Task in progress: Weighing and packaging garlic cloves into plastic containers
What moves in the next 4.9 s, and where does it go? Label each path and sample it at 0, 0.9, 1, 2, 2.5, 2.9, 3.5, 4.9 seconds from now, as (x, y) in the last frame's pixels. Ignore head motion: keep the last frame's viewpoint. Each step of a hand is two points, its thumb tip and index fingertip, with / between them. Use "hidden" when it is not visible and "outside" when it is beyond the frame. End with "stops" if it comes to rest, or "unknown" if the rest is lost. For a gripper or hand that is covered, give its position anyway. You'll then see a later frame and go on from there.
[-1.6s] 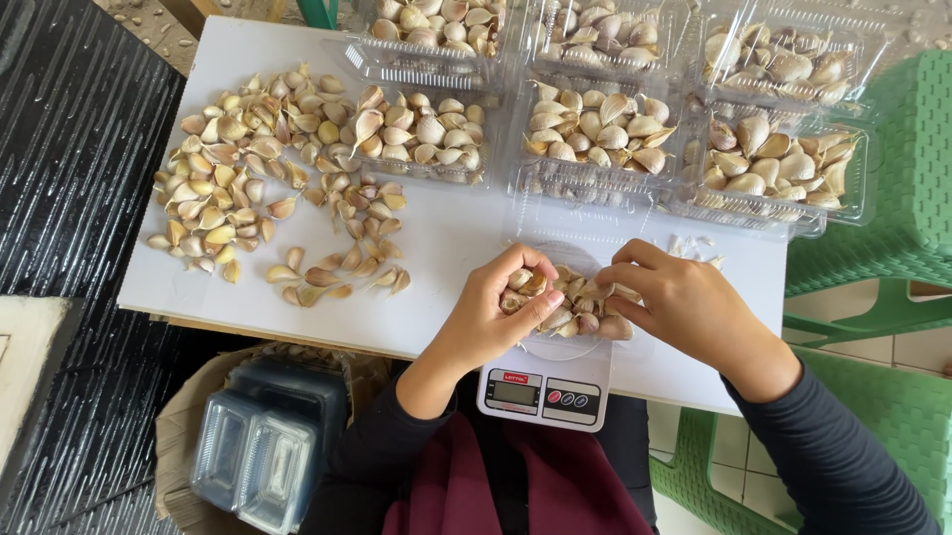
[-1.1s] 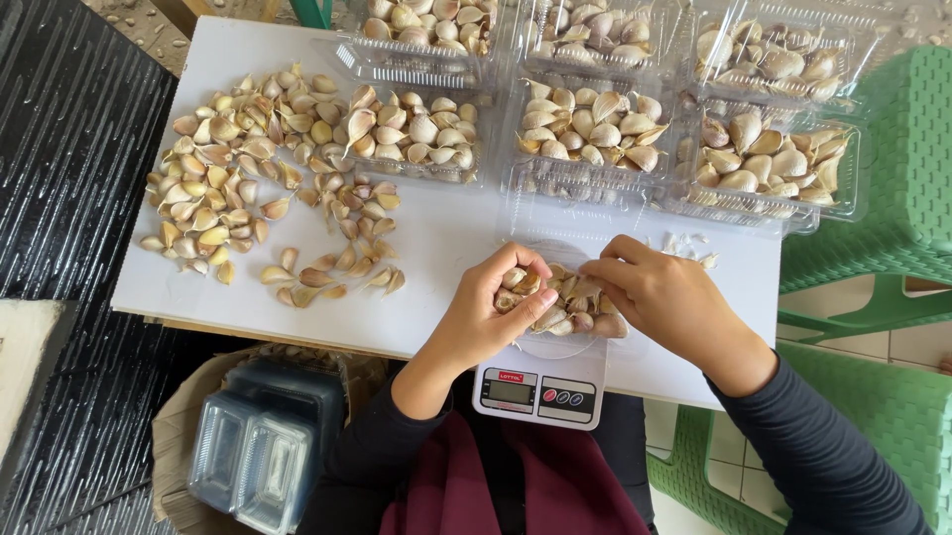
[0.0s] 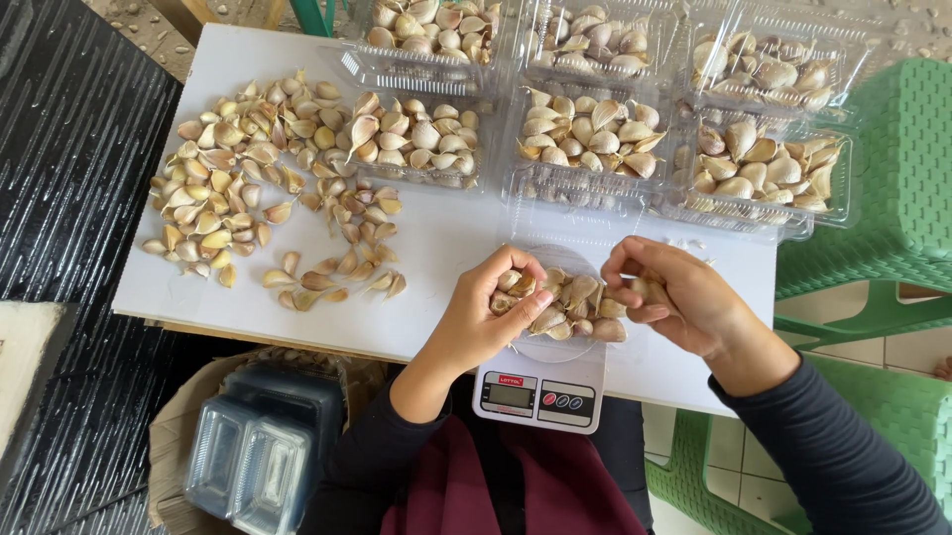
right hand: (629, 246)/(612, 266) (597, 307)/(587, 298) (606, 299)/(594, 290) (598, 312)/(605, 292) (599, 295)/(615, 288) (606, 291)/(607, 293) (601, 295)/(609, 290) (628, 316)/(626, 303)

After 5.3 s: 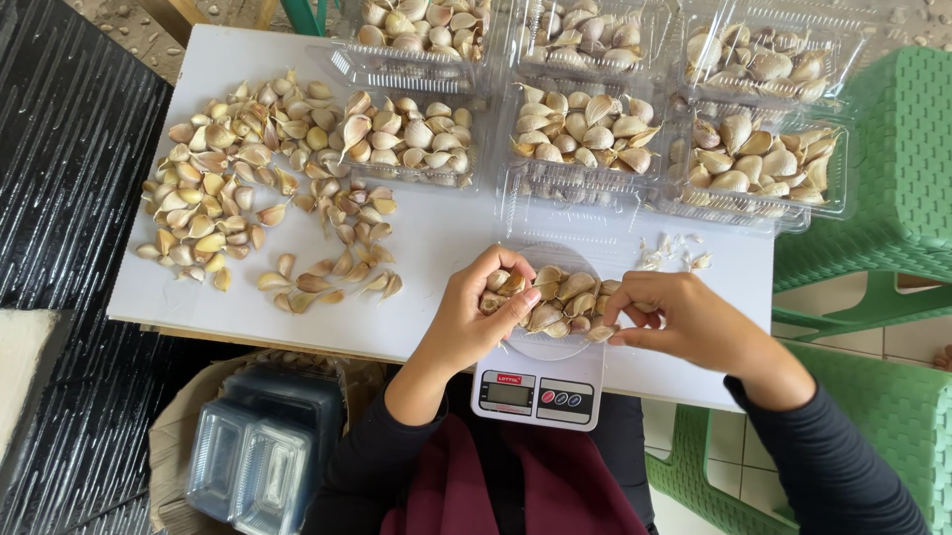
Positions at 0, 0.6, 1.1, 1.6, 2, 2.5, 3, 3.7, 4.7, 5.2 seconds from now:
handful of garlic cloves: (501, 288) (500, 291) (496, 289) (488, 284) (474, 282) (468, 283) (490, 282) (471, 275) (457, 279) (479, 281)
left hand: (530, 297)/(528, 283) (532, 298)/(529, 284) (528, 297)/(525, 284) (517, 291)/(515, 278) (503, 285)/(502, 275) (496, 286)/(495, 276) (517, 274)/(519, 263) (495, 271)/(497, 258) (473, 266)/(486, 261) (491, 277)/(503, 263)
right hand: (614, 339)/(611, 325) (595, 339)/(594, 333) (591, 335)/(596, 328) (611, 288)/(580, 271) (539, 297)/(524, 283) (556, 290)/(548, 292) (514, 333)/(524, 276) (550, 307)/(552, 283) (519, 297)/(517, 297) (500, 296)/(494, 270)

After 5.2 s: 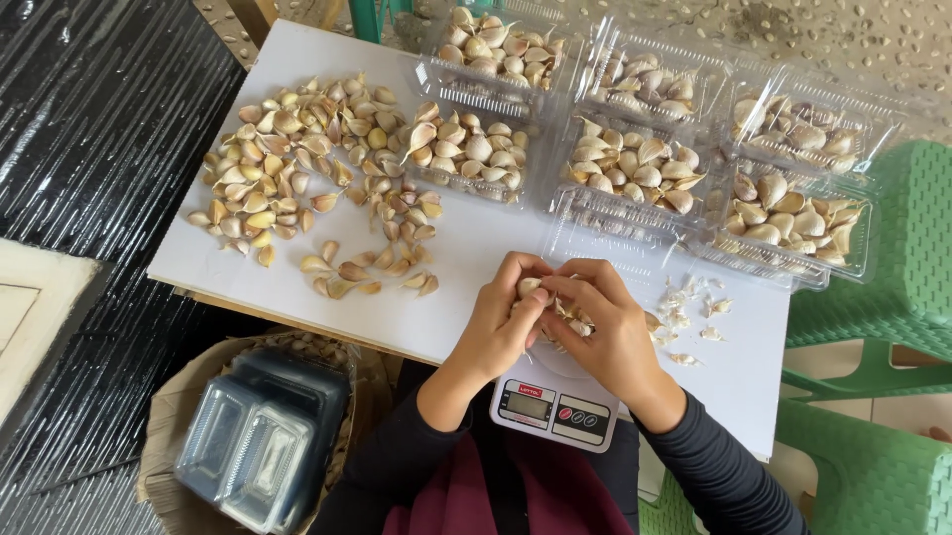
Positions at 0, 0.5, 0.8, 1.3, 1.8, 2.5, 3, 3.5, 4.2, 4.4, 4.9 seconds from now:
handful of garlic cloves: (528, 291) (510, 283) (503, 283) (502, 282) (514, 287) (577, 319) (567, 312) (550, 308) (499, 284) (430, 258) (426, 253)
left hand: (542, 289)/(552, 278) (518, 281)/(534, 288) (511, 281)/(525, 286) (509, 281)/(525, 286) (521, 286)/(541, 286) (611, 320)/(605, 324) (593, 319)/(613, 302) (574, 309)/(591, 296) (495, 250)/(519, 258) (427, 235)/(439, 239) (441, 249)/(440, 244)
right hand: (545, 308)/(546, 283) (578, 309)/(584, 291) (575, 316)/(576, 303) (584, 313)/(575, 300) (590, 300)/(588, 296) (610, 334)/(598, 314) (658, 327)/(664, 305) (647, 331)/(646, 327) (638, 328)/(639, 317) (650, 320)/(649, 311) (552, 311)/(550, 300)

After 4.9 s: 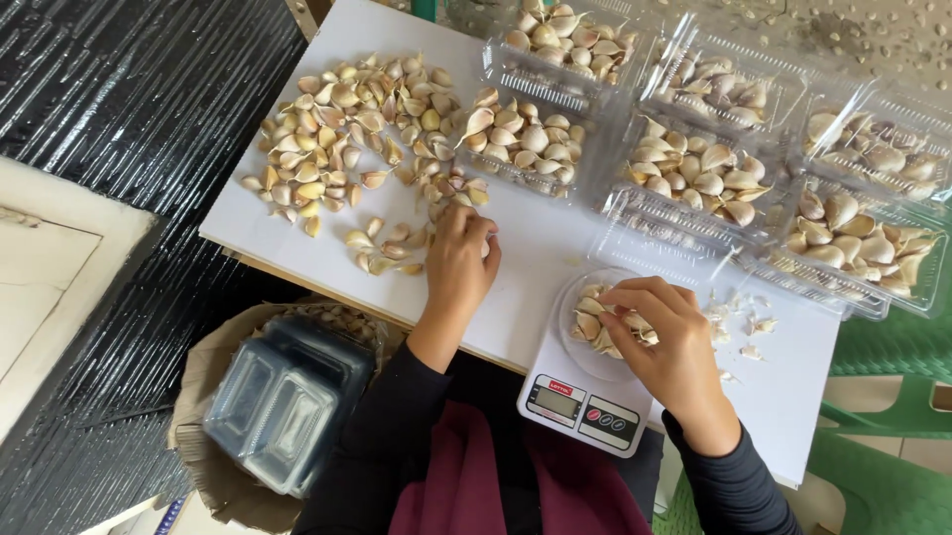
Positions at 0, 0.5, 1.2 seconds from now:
left hand: (488, 238)/(489, 233) (492, 234)/(496, 223) (577, 300)/(586, 305)
right hand: (603, 312)/(604, 301) (738, 320)/(761, 295) (740, 348)/(707, 339)

